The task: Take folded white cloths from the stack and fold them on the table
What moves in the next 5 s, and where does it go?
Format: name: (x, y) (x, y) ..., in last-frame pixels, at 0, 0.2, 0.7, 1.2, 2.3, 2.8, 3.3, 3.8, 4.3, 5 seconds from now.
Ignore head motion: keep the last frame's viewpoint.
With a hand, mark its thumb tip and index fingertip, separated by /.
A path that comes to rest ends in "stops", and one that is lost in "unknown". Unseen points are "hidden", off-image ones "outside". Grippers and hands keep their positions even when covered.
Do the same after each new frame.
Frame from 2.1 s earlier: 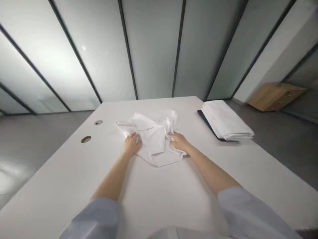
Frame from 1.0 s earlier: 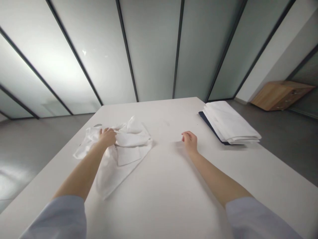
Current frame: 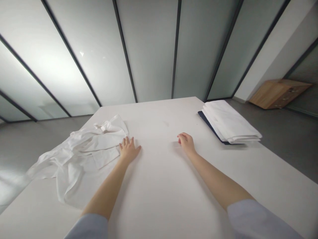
white cloth: (230, 120) (230, 120) (230, 120) (225, 122) (168, 139) (168, 138) (160, 136) (167, 137) (167, 138) (165, 144)
left hand: (139, 146)/(132, 138) (144, 147)/(139, 140) (147, 144)/(140, 141) (147, 143)/(140, 140) (171, 159)/(167, 147) (158, 140)/(160, 146) (138, 135)/(126, 131) (154, 144)/(149, 138) (153, 144)/(149, 138) (155, 144)/(160, 141)
right hand: (179, 136)/(178, 139) (179, 136)/(178, 139) (223, 115)/(222, 113) (237, 110)/(250, 118) (192, 133)/(190, 134) (190, 133)/(188, 134) (174, 145)/(173, 138) (184, 139)/(186, 138) (192, 136)/(192, 135) (173, 143)/(169, 139)

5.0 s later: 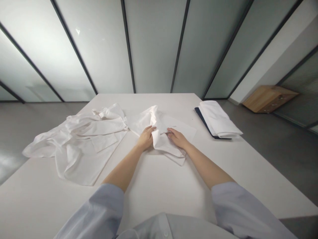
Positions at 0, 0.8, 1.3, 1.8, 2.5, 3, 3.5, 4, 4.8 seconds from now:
white cloth: (162, 133) (165, 132) (163, 138) (138, 111) (85, 131) stops
white cloth: (219, 119) (219, 119) (219, 119) (219, 119) (219, 119) (216, 118) (202, 118) (189, 124) (158, 125)
left hand: (152, 134)/(157, 131) (152, 133)/(148, 123) (159, 146)/(161, 132) (134, 118)/(133, 112) (146, 137)/(145, 128) (153, 137)/(150, 132) (153, 137)/(151, 129) (155, 139)/(152, 129) (136, 123)/(141, 125)
right hand: (169, 134)/(165, 131) (180, 128)/(182, 124) (162, 134)/(160, 140) (190, 127)/(188, 130) (187, 128)/(186, 131) (226, 123)/(230, 123) (189, 117)/(186, 120) (173, 130)/(175, 131) (182, 127)/(180, 128)

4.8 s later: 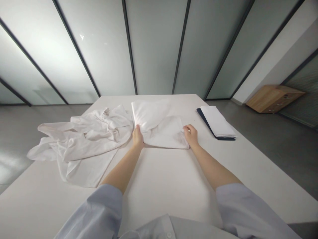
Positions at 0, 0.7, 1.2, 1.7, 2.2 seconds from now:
white cloth: (160, 126) (164, 133) (161, 134) (162, 138) (169, 129)
left hand: (138, 125)/(143, 126) (154, 138)/(151, 131) (155, 138)/(151, 125) (155, 136)/(156, 134) (143, 130)/(143, 134)
right hand: (184, 128)/(181, 129) (182, 131)/(184, 128) (166, 138)/(165, 138) (170, 136)/(168, 132) (186, 123)/(188, 124)

